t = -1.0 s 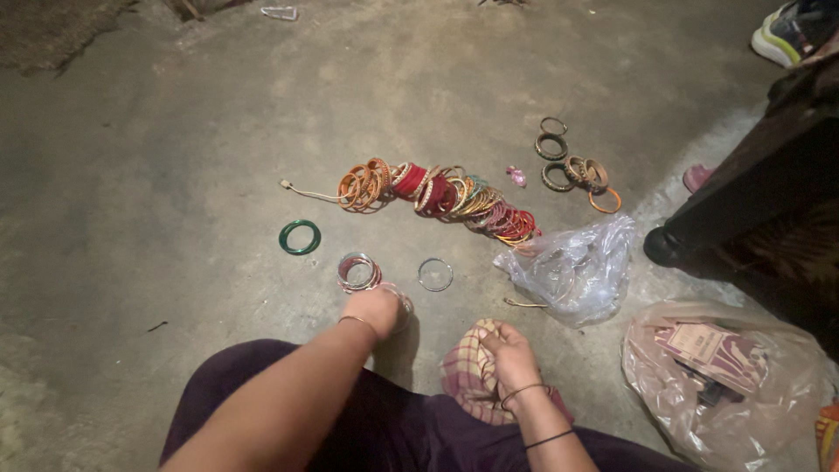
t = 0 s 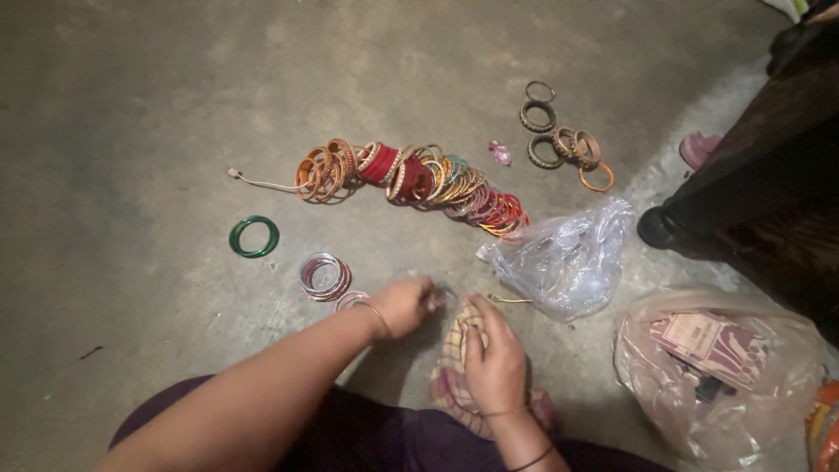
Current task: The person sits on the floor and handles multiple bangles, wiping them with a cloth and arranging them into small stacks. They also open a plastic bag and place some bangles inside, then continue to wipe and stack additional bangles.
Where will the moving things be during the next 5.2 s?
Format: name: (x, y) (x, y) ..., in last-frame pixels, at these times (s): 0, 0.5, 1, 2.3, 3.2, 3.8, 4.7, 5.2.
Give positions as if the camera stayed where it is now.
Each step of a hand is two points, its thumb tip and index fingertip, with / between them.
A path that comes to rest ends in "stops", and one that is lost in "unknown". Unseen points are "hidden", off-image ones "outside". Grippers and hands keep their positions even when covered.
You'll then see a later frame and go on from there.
pink checked cloth: (458, 371) (472, 413) (484, 419) (440, 428) stops
thin silver bangle: (440, 299) (459, 326) (481, 344) (372, 298) (373, 295) (363, 262) (421, 296) (375, 312)
small red bangle stack: (353, 307) (353, 307) (353, 307) (383, 332) (402, 327) (418, 295) (275, 208) (239, 208)
dark silver bangles: (321, 271) (321, 271) (321, 271) hidden hidden hidden hidden (283, 299)
left hand: (432, 303)/(431, 294) (450, 322)/(454, 329) (462, 342)/(469, 341) (374, 310)/(371, 299) (401, 316)/(392, 294) (407, 279)/(405, 270) (303, 209)/(308, 214) (266, 200)/(276, 202)
right hand: (471, 326)/(473, 297) (481, 331)/(479, 308) (495, 335)/(491, 315) (393, 337)/(403, 314) (427, 308)/(434, 299) (461, 307)/(455, 291) (453, 296)/(455, 284) (330, 318)/(316, 305)

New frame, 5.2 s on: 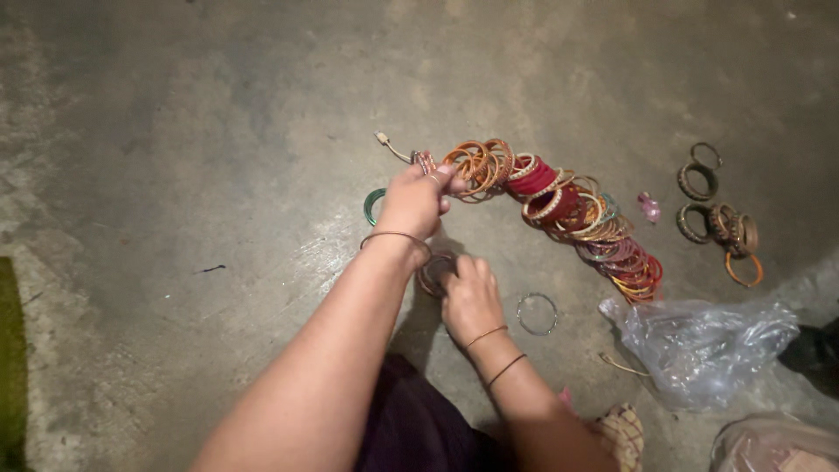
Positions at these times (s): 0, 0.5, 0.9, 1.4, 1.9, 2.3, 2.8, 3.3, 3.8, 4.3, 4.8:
small red bangle stack: (423, 164) (419, 160) (425, 163) (449, 187) (482, 219) (488, 215) (538, 285) (564, 303) (581, 320) (669, 358) (657, 344)
red and gold bangle stack: (435, 274) (435, 274) (435, 274) (487, 284) (579, 314) (556, 310) (589, 311) (585, 321) (601, 338) (700, 366) (687, 349)
dark silver bangles: (439, 267) (525, 292) (545, 305) stops
left hand: (450, 165)/(456, 170) (446, 164)/(456, 164) (454, 168)/(461, 176) (477, 196)/(481, 206) (500, 230)/(496, 238) (503, 227)/(499, 234) (551, 292)/(552, 300) (582, 334)/(600, 320) (586, 325)/(596, 343) (531, 297)/(535, 295) (542, 320)/(539, 314)
right hand: (449, 295)/(441, 278) (521, 319)/(522, 310) (461, 317)/(460, 286) (489, 300)/(493, 292) (569, 331)/(577, 322) (546, 334)/(555, 330) (586, 327)/(585, 321) (574, 345)/(573, 327) (577, 349)/(571, 336) (680, 372)/(666, 356) (658, 355)/(650, 344)

